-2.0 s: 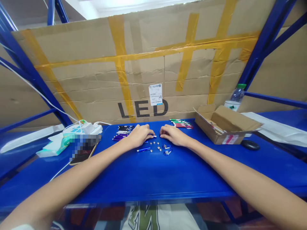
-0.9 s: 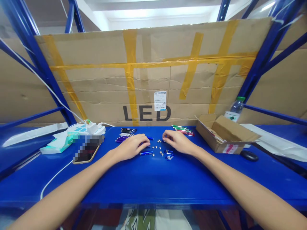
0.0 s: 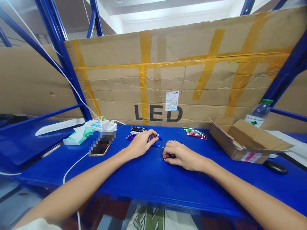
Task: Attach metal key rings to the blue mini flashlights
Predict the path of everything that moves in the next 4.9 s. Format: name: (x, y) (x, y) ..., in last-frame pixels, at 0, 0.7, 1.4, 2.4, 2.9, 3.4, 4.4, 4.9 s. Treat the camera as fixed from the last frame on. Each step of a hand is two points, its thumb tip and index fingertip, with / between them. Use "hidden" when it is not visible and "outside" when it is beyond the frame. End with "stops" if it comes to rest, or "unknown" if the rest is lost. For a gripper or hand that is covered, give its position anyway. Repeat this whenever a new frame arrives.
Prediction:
left hand: (158, 138)/(157, 138) (165, 150)/(165, 149) (166, 150)/(168, 149) (162, 146)/(163, 143) (164, 149)/(165, 145) (162, 145)/(165, 142) (161, 145)/(163, 139) (164, 148)/(164, 143)
right hand: (166, 160)/(166, 161) (167, 146)/(168, 147) (164, 147)/(169, 148) (169, 146)/(169, 146) (167, 146)/(167, 149) (172, 156)/(173, 158) (171, 146)/(171, 147) (169, 145)/(167, 145)

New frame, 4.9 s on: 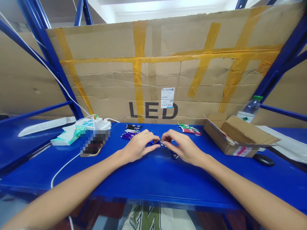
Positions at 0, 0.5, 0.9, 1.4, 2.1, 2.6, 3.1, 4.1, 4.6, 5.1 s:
blue mini flashlight: (154, 142) (155, 143) (156, 143) (153, 139) (157, 142) (156, 145) (157, 144) (155, 150) (156, 144) (156, 144)
blue carabiner key ring: (175, 156) (175, 156) (175, 156) (175, 156) (175, 156) (175, 156) (175, 156) (175, 156) (168, 154) (164, 141)
left hand: (159, 146)/(160, 141) (160, 147)/(160, 143) (160, 147)/(160, 144) (158, 143)/(159, 138) (160, 143)/(162, 141) (163, 139)/(158, 151) (158, 145)/(158, 148) (162, 154)/(160, 154) (160, 143)/(159, 148) (162, 145)/(161, 145)
right hand: (164, 143)/(163, 142) (163, 144)/(163, 145) (161, 146)/(164, 148) (171, 152)/(175, 152) (165, 141)/(166, 143) (165, 145)/(162, 147) (159, 145)/(163, 147) (173, 148)/(176, 149) (168, 154)/(173, 158) (164, 145)/(161, 140)

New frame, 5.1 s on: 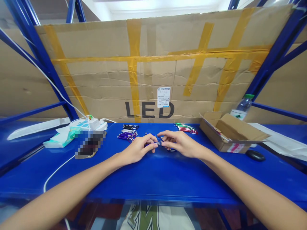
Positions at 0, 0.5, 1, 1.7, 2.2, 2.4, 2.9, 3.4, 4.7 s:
blue mini flashlight: (153, 143) (153, 142) (151, 154) (153, 163) stops
blue carabiner key ring: (161, 141) (159, 142) (162, 156) (164, 159) stops
left hand: (159, 144)/(157, 145) (158, 144)/(156, 143) (160, 159)/(158, 156) (152, 141)/(152, 140) (155, 143)/(154, 141) (155, 142)/(153, 140) (154, 140)/(152, 139) (153, 140)/(152, 138) (159, 148)/(157, 146)
right hand: (161, 144)/(158, 139) (159, 144)/(157, 146) (164, 148)/(171, 155) (161, 147)/(153, 146) (161, 149)/(159, 151) (161, 149)/(163, 153) (166, 137)/(162, 136) (162, 144)/(157, 145) (158, 144)/(158, 147)

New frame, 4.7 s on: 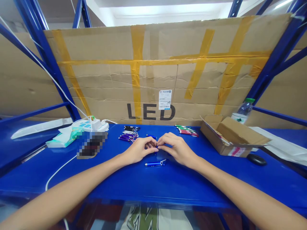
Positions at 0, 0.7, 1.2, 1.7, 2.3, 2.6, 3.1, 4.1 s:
right hand: (159, 146)/(159, 149) (163, 149)/(165, 151) (161, 143)/(161, 146) (160, 147)/(158, 150) (165, 150)/(167, 152) (167, 148)/(168, 150) (162, 147)/(158, 149) (163, 143)/(161, 142)

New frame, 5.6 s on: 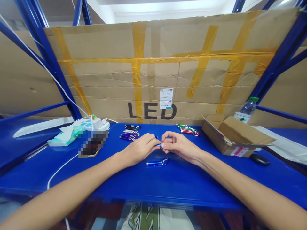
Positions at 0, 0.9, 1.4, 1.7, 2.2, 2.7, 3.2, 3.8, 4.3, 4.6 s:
blue mini flashlight: (157, 144) (157, 146) (154, 143) (157, 144) (152, 137) (154, 139) (156, 144) (154, 140) (151, 141) (151, 144)
blue carabiner key ring: hidden hidden hidden hidden (172, 149) (164, 139) (162, 143) (162, 141) (159, 144) (159, 147)
left hand: (158, 147)/(160, 145) (159, 148)/(160, 148) (159, 144)/(158, 145) (159, 146)/(160, 147) (155, 135)/(155, 140) (157, 140)/(157, 140) (160, 145)/(159, 147) (157, 139)/(157, 141) (157, 142)/(158, 141) (157, 145)/(159, 143)
right hand: (161, 147)/(163, 142) (160, 146)/(164, 150) (163, 145)/(163, 149) (159, 142)/(163, 150) (173, 151)/(174, 150) (164, 142)/(164, 139) (162, 144)/(159, 144) (160, 144)/(161, 149) (167, 133)/(165, 137) (173, 134)/(167, 132)

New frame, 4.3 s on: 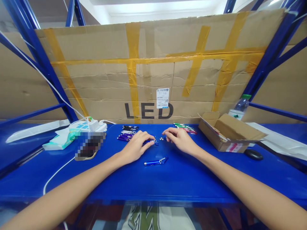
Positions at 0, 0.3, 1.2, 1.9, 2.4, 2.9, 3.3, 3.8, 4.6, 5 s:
blue mini flashlight: (149, 141) (148, 144) (151, 151) (150, 160) stops
blue mini flashlight: hidden hidden (150, 135) (149, 139) (149, 141) (151, 142) (151, 146) (151, 144) (150, 139) (149, 138)
blue carabiner key ring: (156, 143) (157, 147) (160, 151) (161, 154) stops
left hand: (154, 142)/(155, 141) (155, 145)/(157, 143) (158, 153)/(159, 149) (152, 142)/(158, 140) (149, 142)/(153, 137) (154, 144)/(154, 143) (155, 149)/(156, 147) (156, 149)/(156, 146) (154, 142)/(155, 139) (153, 141)/(154, 138)
right hand: (164, 132)/(162, 136) (170, 133)/(165, 131) (170, 139)/(169, 140) (171, 143)/(157, 138) (166, 142)/(160, 145) (165, 144)/(164, 147) (163, 140)/(162, 142) (160, 142)/(159, 143) (164, 135)/(162, 136) (168, 145)/(167, 147)

